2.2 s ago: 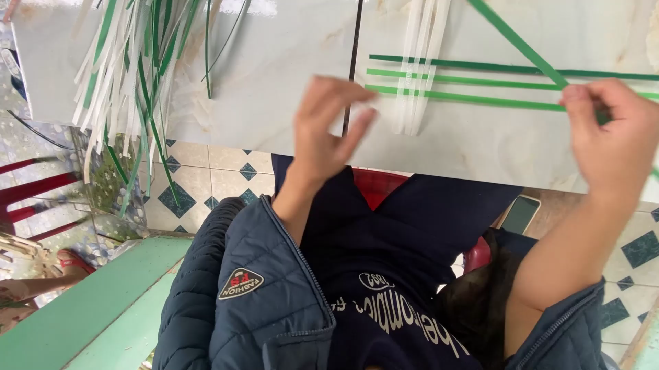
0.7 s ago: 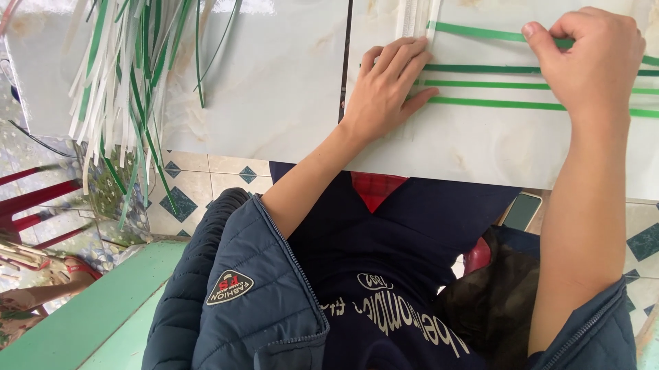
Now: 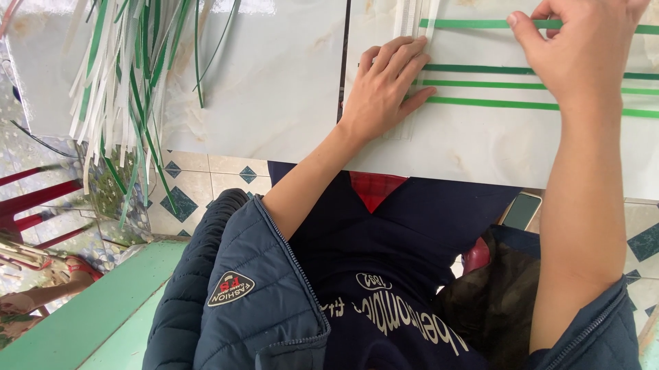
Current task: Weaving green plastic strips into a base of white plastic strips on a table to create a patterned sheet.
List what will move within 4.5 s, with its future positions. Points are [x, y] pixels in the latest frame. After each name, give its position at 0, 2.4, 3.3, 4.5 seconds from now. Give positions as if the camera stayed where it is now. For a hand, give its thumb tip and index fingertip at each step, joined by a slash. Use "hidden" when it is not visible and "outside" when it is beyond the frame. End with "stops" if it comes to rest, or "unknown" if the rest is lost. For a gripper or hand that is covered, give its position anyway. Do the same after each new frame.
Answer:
long green plastic strip: [556, 25] [625, 26] stops
right hand: [515, 14]/[540, 31] outside outside outside

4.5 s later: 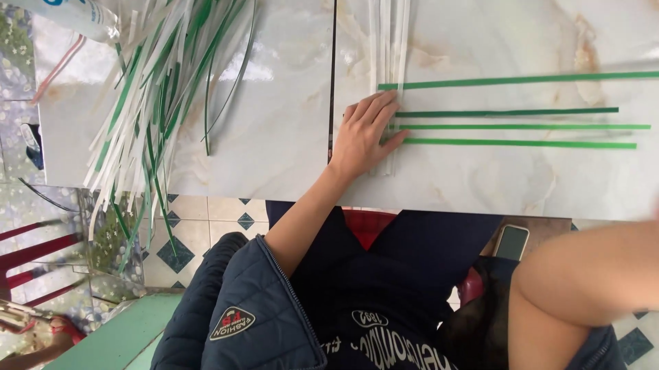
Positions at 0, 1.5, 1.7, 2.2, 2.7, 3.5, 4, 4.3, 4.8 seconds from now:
long green plastic strip: [535, 79] [518, 87] [521, 96] [518, 99] [521, 84] [530, 87] [525, 73] [518, 72] [515, 76]
right hand: outside/[648, 8] [426, 88]/[428, 82] [425, 87]/[424, 88] [424, 88]/[420, 88] [427, 82]/[440, 80] [494, 86]/[496, 81] [485, 66]/[501, 74] [471, 63]/[484, 73] [473, 71]/[473, 79]

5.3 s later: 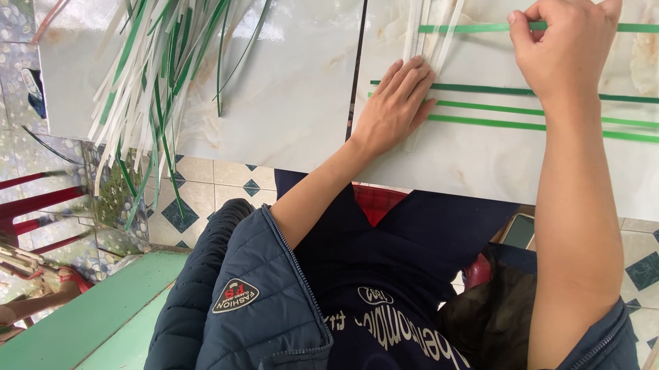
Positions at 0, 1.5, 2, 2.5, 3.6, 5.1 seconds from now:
long green plastic strip: [561, 27] [563, 60] [563, 58] [547, 72] [554, 78] [544, 81]
dark green plastic strip: [517, 91] [517, 91] [517, 91] [517, 91] [533, 92] [519, 88]
light green plastic strip: [525, 111] [525, 111] [525, 111] [525, 111] [540, 113] [529, 110]
bright green plastic strip: [522, 125] [522, 125] [522, 125] [522, 125] [533, 142] [524, 123]
left hand: [434, 97]/[434, 75] [435, 95]/[435, 80] [435, 96]/[434, 81] [438, 97]/[438, 80] [393, 89]/[385, 40] [395, 99]/[392, 77]
right hand: [516, 13]/[526, 35] [484, 54]/[487, 51] [492, 48]/[486, 51] [468, 62]/[456, 57] [428, 122]/[464, 60] [431, 104]/[444, 85]

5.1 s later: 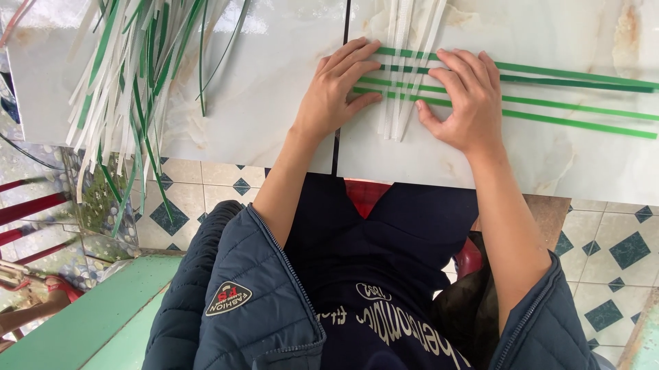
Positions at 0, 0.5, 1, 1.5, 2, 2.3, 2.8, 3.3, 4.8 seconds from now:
long green plastic strip: [530, 70] [529, 54] [527, 56] [522, 56] [522, 55] [522, 55] [521, 54] [520, 55] [522, 43]
light green plastic strip: [517, 101] [515, 90] [516, 96] [512, 97] [512, 95] [512, 90] [513, 88] stops
bright green plastic strip: [513, 114] [511, 94] [513, 98] [509, 99] [509, 99] [508, 96] [509, 100] [508, 105] [508, 111]
left hand: [383, 93]/[379, 70] [375, 85]/[377, 74] [377, 80]/[375, 73] [377, 79]/[377, 68] [376, 80]/[366, 81] [377, 81]/[360, 87] [380, 97]/[381, 78] [390, 104]/[385, 76] [377, 99]/[385, 77]
right hand: [419, 96]/[431, 77] [421, 96]/[432, 74] [414, 96]/[431, 77] [415, 95]/[430, 78] [435, 88]/[436, 89] [437, 82]/[436, 86] [430, 92]/[432, 78] [415, 94]/[424, 79] [421, 99]/[425, 78]

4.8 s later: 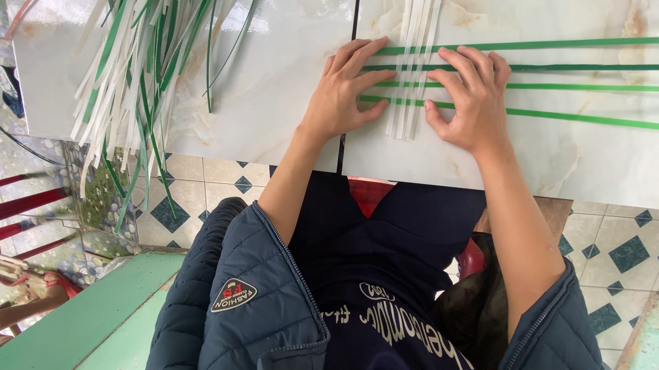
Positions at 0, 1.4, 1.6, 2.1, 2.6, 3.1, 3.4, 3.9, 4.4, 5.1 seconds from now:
long green plastic strip: [530, 45] [531, 49] [530, 49] [534, 47] [552, 52] [553, 55] [551, 58] [554, 68] [553, 64] [542, 64]
dark green plastic strip: [513, 68] [512, 74] [512, 74] [513, 75] [526, 77] [521, 73] [524, 74] [526, 74] [519, 74] [520, 73]
light green plastic strip: [520, 86] [521, 88] [520, 88] [523, 96] [533, 100] [534, 97] [532, 96] [533, 97] [534, 96] [528, 96]
bright green plastic strip: [515, 112] [515, 114] [515, 115] [518, 115] [524, 117] [526, 116] [529, 115] [530, 116] [527, 114] [520, 115]
left hand: [384, 99]/[392, 77] [387, 86]/[384, 68] [388, 87]/[383, 68] [383, 77]/[383, 69] [400, 102]/[403, 67] [403, 105]/[406, 72] [403, 105]/[405, 72] [405, 105]/[406, 72] [401, 104]/[401, 74] [397, 106]/[397, 71]
right hand: [427, 99]/[432, 78] [435, 90]/[439, 72] [435, 90]/[438, 74] [436, 90]/[439, 85] [423, 103]/[433, 76] [425, 104]/[436, 73] [423, 105]/[437, 65] [424, 106]/[441, 64] [420, 105]/[429, 69] [415, 105]/[423, 73]

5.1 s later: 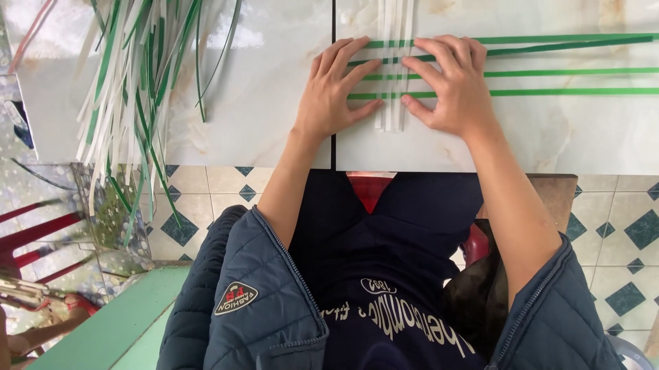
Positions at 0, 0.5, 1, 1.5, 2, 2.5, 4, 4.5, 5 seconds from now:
long green plastic strip: [520, 40] [514, 42] [508, 42] [508, 42] [506, 40] [497, 43] [500, 40] [498, 41] [487, 38]
dark green plastic strip: [499, 51] [490, 55] [489, 54] [489, 54] [488, 53] [483, 53] [483, 54] [481, 54] [470, 53]
light green plastic strip: [510, 73] [504, 74] [499, 75] [499, 75] [497, 73] [490, 72] [494, 74] [492, 75] [480, 72]
bright green plastic strip: [505, 92] [499, 95] [496, 94] [493, 87] [495, 85] [490, 88] [493, 88] [491, 88] [481, 87]
left hand: [384, 97]/[379, 63] [384, 97]/[387, 89] [384, 127]/[390, 110] [375, 126]/[391, 106] [365, 105]/[380, 64] [372, 98]/[362, 38] [374, 99]/[349, 30] [373, 99]/[349, 30] [369, 127]/[334, 27]
right hand: [400, 95]/[405, 62] [392, 107]/[405, 62] [391, 109]/[404, 63] [391, 110]/[402, 63] [408, 97]/[404, 62] [405, 96]/[411, 49] [405, 92]/[417, 51] [409, 87]/[423, 50] [430, 69]/[444, 40]

